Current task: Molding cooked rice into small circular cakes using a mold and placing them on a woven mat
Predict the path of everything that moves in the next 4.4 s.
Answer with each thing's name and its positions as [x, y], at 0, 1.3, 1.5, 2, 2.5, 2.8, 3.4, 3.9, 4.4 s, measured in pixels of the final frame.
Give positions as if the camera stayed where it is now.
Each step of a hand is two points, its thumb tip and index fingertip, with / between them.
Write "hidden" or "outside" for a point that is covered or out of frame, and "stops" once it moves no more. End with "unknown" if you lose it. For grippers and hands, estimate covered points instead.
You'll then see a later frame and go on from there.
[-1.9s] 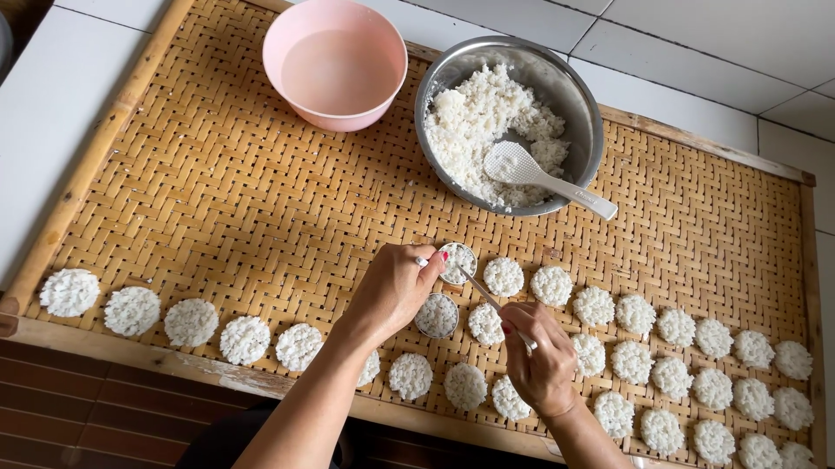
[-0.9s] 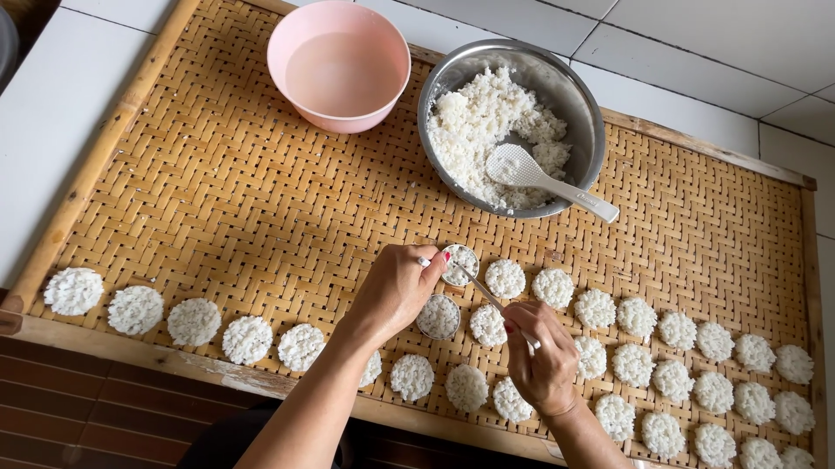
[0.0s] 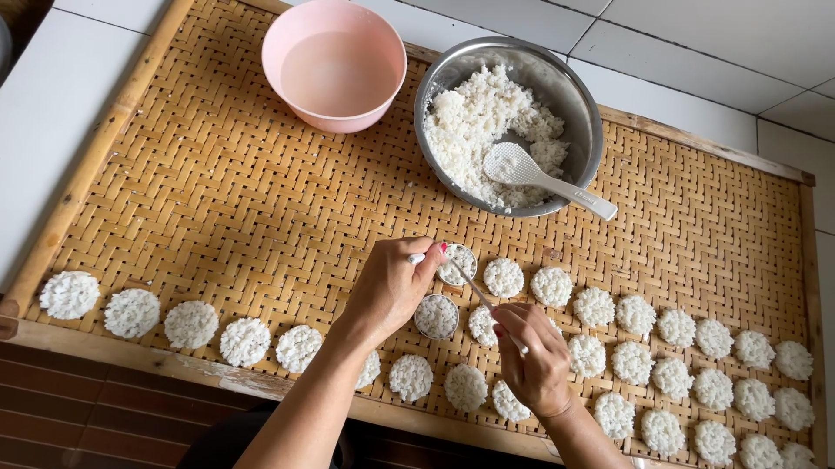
left hand: [444, 252]/[434, 273] [451, 257]/[441, 274] [449, 255]/[441, 272] [449, 254]/[442, 271] [448, 248]/[453, 260] [449, 254]/[442, 272] [449, 257]/[445, 272] [451, 257]/[438, 276] [453, 264]/[447, 275]
right hand: [499, 322]/[496, 319] [504, 309]/[502, 299] [510, 311]/[505, 305] [507, 310]/[501, 302] [504, 313]/[495, 306] [503, 323]/[499, 317] [512, 313]/[506, 305] [512, 317]/[503, 312] [510, 314]/[502, 312]

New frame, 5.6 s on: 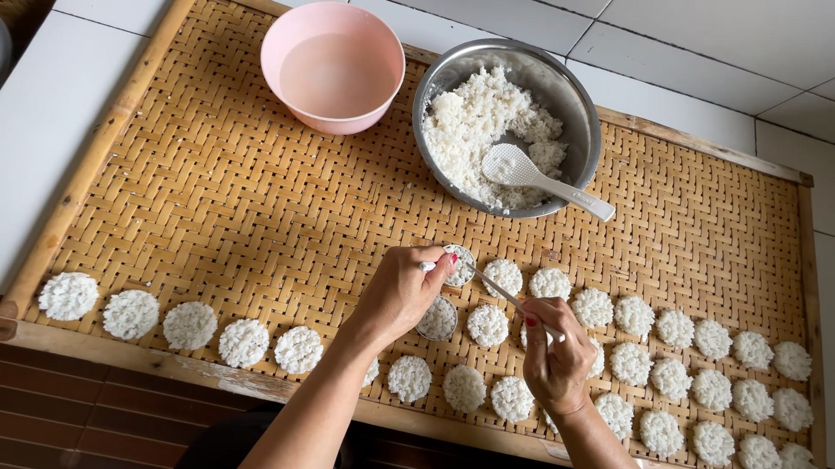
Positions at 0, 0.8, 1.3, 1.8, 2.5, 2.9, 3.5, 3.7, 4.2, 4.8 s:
slim metal utensil: [509, 297] [490, 292] [492, 295] [498, 304] [499, 301] [508, 297] [509, 294] [507, 292] [503, 295] [498, 288]
right hand: [530, 313]/[521, 309] [508, 311]/[502, 306] [512, 314]/[504, 309] [518, 316]/[509, 317] [521, 310]/[511, 313] [532, 309]/[522, 313] [530, 309]/[520, 306] [523, 306]/[514, 302] [519, 309]/[513, 307] [511, 305]/[505, 296]

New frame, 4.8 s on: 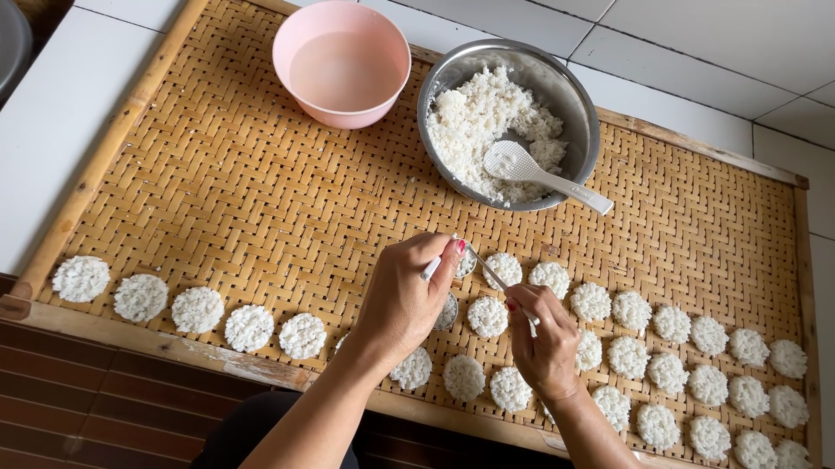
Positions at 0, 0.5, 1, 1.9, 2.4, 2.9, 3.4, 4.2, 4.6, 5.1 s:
slim metal utensil: [501, 283] [485, 281] [480, 290] [489, 298] [493, 296] [491, 299] [488, 300] [491, 299] [503, 293] [509, 288]
right hand: [514, 300]/[507, 291] [501, 303]/[496, 294] [488, 310]/[482, 298] [507, 313]/[501, 315] [512, 311]/[506, 314] [508, 314]/[502, 314] [505, 315]/[499, 318] [509, 312]/[501, 311] [523, 307]/[515, 306] [529, 306]/[523, 303]

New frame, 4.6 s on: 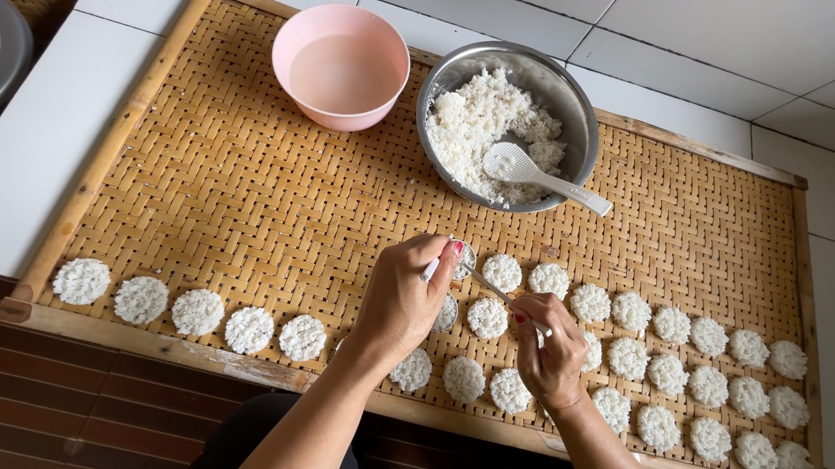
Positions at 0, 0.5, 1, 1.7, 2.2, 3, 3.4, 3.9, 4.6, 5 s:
metal ring mold: [445, 313] [445, 313] [445, 313] [445, 313] [445, 313] [440, 310] [438, 310] [433, 312] stops
slim metal utensil: [432, 267] [433, 267] [431, 267] [485, 257] [400, 229] [398, 227] [395, 225] stops
slim metal utensil: [500, 294] [506, 289] [505, 289] [513, 313] [437, 207] [431, 206] [428, 202] stops
left hand: [456, 250]/[446, 272] [456, 250]/[449, 267] [455, 251]/[449, 270] [464, 282]/[479, 282] [405, 227]/[417, 219] [402, 226]/[414, 216] [399, 224]/[409, 213] stops
right hand: [520, 308]/[512, 307] [526, 307]/[520, 304] [521, 307]/[515, 300] [518, 325]/[522, 310] [448, 323]/[452, 273] [442, 322]/[449, 273] [440, 321]/[453, 269] [439, 318]/[449, 265] [435, 318]/[458, 314] [440, 315]/[461, 299]

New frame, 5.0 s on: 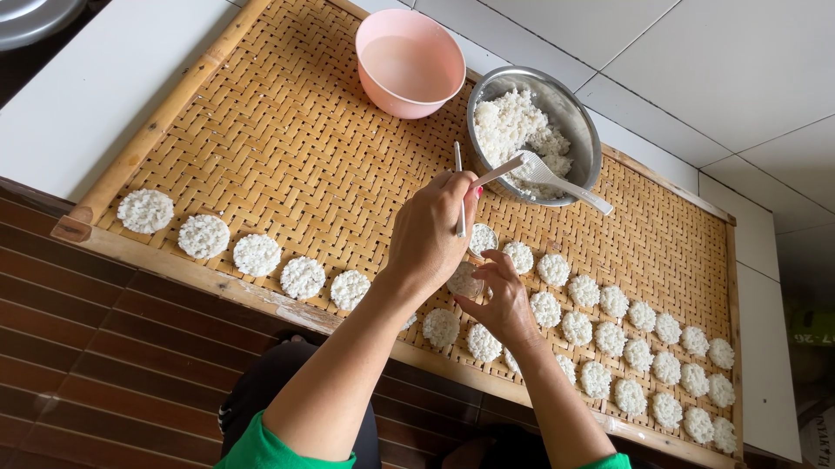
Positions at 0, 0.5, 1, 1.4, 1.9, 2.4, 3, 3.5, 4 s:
metal ring mold: [465, 280] [461, 274] hidden hidden hidden [434, 271] stops
slim metal utensil: [494, 173] [492, 171] [489, 165] [487, 164] [490, 165] [474, 171] stops
right hand: [456, 293]/[475, 280] [451, 282]/[472, 243] [416, 281]/[426, 249] [419, 283]/[428, 251] [418, 285]/[427, 250] [564, 194]/[568, 182] [567, 171]/[566, 171] [567, 176]/[566, 182] [561, 185]/[557, 173]

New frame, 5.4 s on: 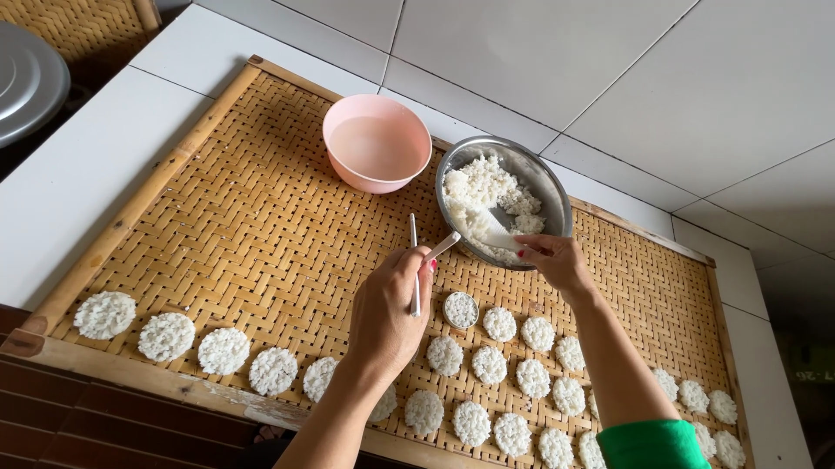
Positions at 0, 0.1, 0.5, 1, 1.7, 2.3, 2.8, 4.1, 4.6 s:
white plastic rice paddle: [506, 240] [505, 240] [454, 313] [436, 326] [437, 329] [530, 232] [507, 228] [447, 324] [435, 327]
slim metal utensil: [415, 264] [411, 261] [399, 245] stops
slim metal utensil: [440, 248] [434, 244] [421, 221] [424, 221] [423, 219] [422, 221] [424, 223] [421, 216] [419, 217]
left hand: [424, 263]/[426, 254] [419, 259]/[421, 250] [406, 242]/[410, 236] [410, 247]/[406, 235] [408, 245]/[403, 235] [407, 239]/[410, 234] [411, 241]/[412, 235] [407, 243]/[405, 235] [407, 242]/[405, 237]
right hand: [524, 253]/[518, 238] [524, 254]/[520, 238] [479, 323]/[474, 311] [470, 348]/[456, 330] [477, 350]/[467, 341] [553, 246]/[549, 230] [533, 246]/[524, 230] [481, 343]/[471, 326] [474, 347]/[468, 336]

